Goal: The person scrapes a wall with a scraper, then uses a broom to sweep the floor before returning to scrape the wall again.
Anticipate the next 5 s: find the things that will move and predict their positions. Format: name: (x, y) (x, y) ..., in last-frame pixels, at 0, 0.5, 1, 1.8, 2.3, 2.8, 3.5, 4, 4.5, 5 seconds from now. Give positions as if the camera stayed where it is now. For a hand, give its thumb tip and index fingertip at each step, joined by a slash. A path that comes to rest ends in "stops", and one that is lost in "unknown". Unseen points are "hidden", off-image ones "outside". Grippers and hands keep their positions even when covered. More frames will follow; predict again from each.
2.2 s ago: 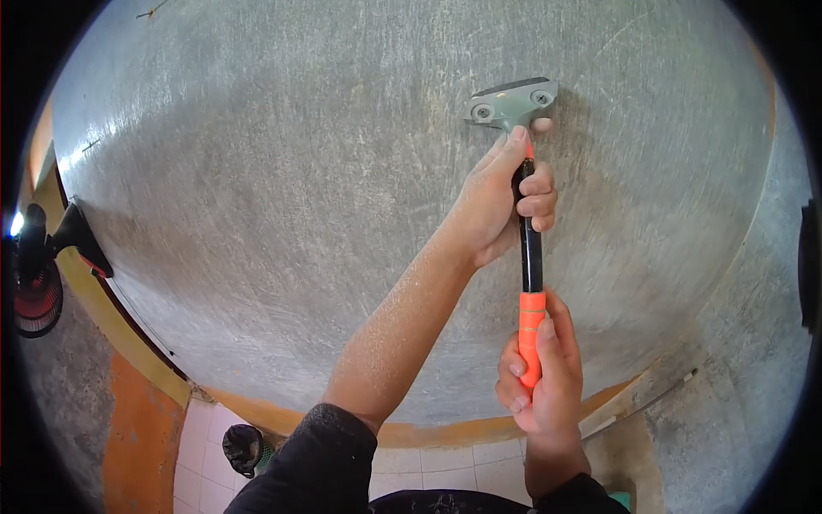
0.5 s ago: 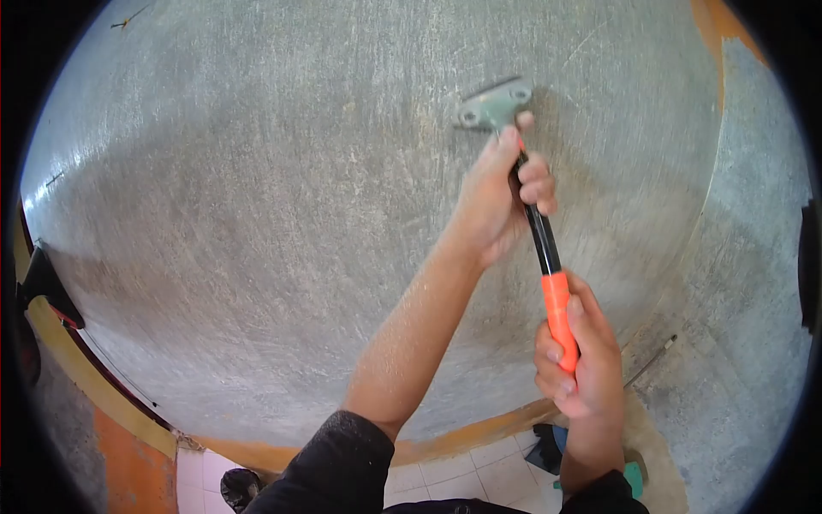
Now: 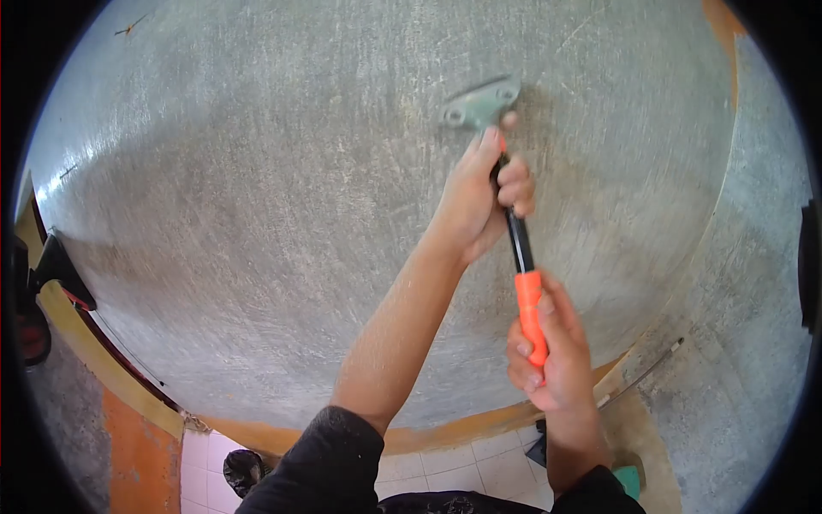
wall scraper with orange and black handle: (515, 221) (523, 372) (569, 294) (574, 266) (575, 262) (590, 222) (585, 274) (567, 310) (627, 318) (647, 308)
left hand: (491, 128)/(518, 122) (519, 333)/(522, 324) (579, 246)/(572, 228) (589, 222)/(584, 202) (589, 212)/(588, 194) (594, 171)/(594, 153) (600, 228)/(597, 213) (576, 273)/(570, 255) (631, 276)/(627, 273) (653, 268)/(650, 265)
right hand: (550, 296)/(525, 273) (535, 420)/(527, 405) (594, 350)/(565, 333) (591, 330)/(568, 313) (591, 328)/(566, 309) (616, 292)/(588, 276) (597, 337)/(578, 320) (585, 360)/(566, 347) (637, 353)/(621, 347) (652, 344)/(636, 353)

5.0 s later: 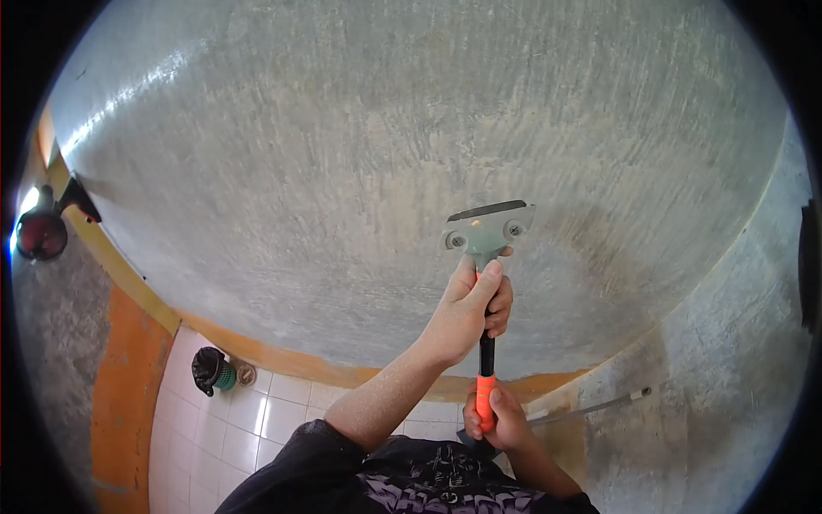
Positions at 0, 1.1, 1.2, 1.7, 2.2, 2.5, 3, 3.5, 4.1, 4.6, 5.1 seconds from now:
wall scraper with orange and black handle: (488, 328) (426, 264) (422, 275) (419, 268) (416, 275) (415, 279) (411, 283) (435, 318) (413, 338) (293, 361) (232, 354)
left hand: (494, 259)/(510, 255) (401, 180)/(436, 188) (399, 189)/(434, 199) (401, 181)/(434, 196) (399, 177)/(433, 198) (399, 181)/(433, 200) (396, 188)/(430, 202) (415, 242)/(445, 262) (381, 287)/(406, 286) (256, 315)/(275, 313) (208, 317)/(222, 315)
right hand: (497, 388)/(470, 387) (458, 349)/(427, 347) (455, 352)/(425, 351) (450, 353)/(414, 351) (446, 355)/(409, 354) (445, 360)/(409, 356) (442, 363)/(409, 358) (461, 381)/(434, 369) (443, 379)/(426, 377) (323, 393)/(318, 393) (249, 381)/(251, 383)

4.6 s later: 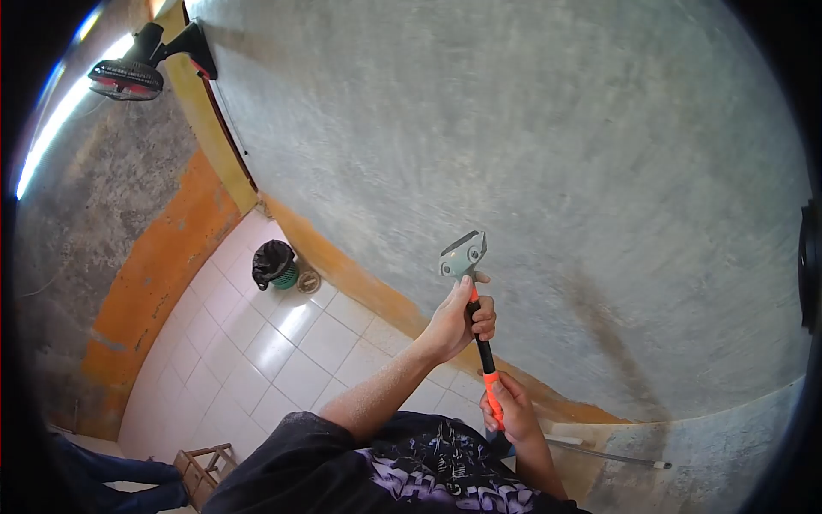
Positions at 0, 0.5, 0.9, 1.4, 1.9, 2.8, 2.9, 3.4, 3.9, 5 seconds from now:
wall scraper with orange and black handle: (483, 339) (383, 295) (342, 257) (266, 245) (279, 237) (246, 236) (246, 239) (248, 235) (252, 221) (260, 217)
left hand: (464, 274)/(489, 282) (365, 239)/(386, 245) (321, 212)/(343, 218) (257, 211)/(272, 220) (277, 205)/(288, 217) (257, 215)/(258, 226) (257, 218)/(258, 228) (259, 219)/(262, 229) (263, 207)/(264, 215) (271, 205)/(272, 213)
right hand: (497, 381)/(479, 375) (396, 335)/(388, 332) (356, 292)/(352, 296) (270, 271)/(274, 279) (278, 262)/(278, 268) (236, 254)/(235, 260) (235, 256)/(233, 260) (237, 252)/(227, 256) (241, 232)/(234, 234) (250, 227)/(241, 228)

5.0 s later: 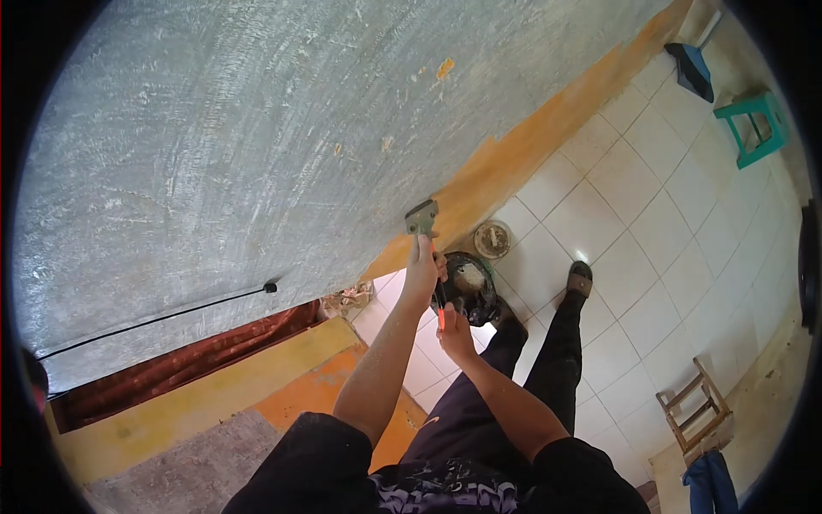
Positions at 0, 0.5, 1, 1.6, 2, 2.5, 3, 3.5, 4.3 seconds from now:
wall scraper with orange and black handle: (435, 274) (430, 280) (443, 265) (449, 257) (451, 255) (455, 252) (467, 235) (461, 247) (477, 231)
left hand: (424, 232)/(439, 236) (417, 241)/(433, 244) (432, 225)/(447, 228) (437, 215)/(453, 219) (440, 214)/(455, 216) (445, 210)/(459, 213) (457, 195)/(471, 200) (449, 205)/(464, 210) (469, 187)/(481, 192)
right hand: (449, 303)/(442, 327) (443, 311)/(437, 333) (455, 298)/(447, 322) (459, 291)/(450, 315) (461, 291)/(453, 314) (468, 286)/(459, 309) (474, 275)/(461, 299) (476, 281)/(467, 305) (486, 270)/(474, 294)

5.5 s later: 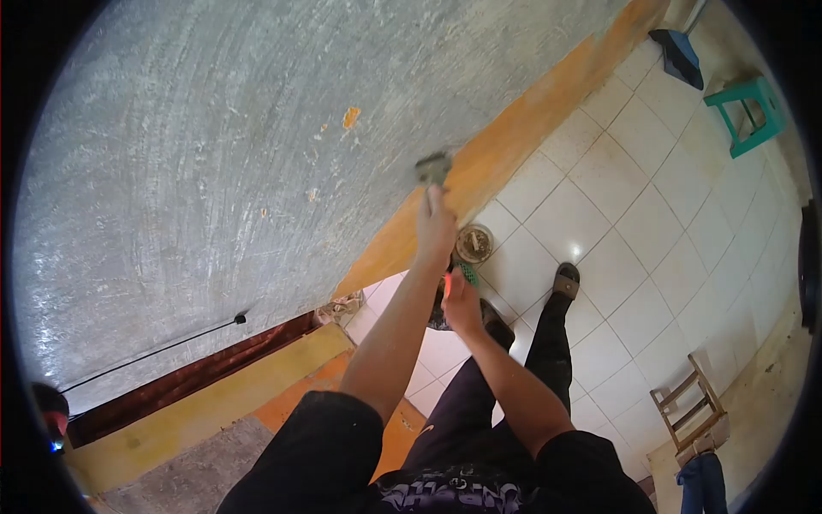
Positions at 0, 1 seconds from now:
wall scraper with orange and black handle: (444, 233) (560, 238)
left hand: (432, 189)/(446, 195) (526, 178)/(551, 184)
right hand: (456, 270)/(446, 292) (578, 292)/(572, 306)

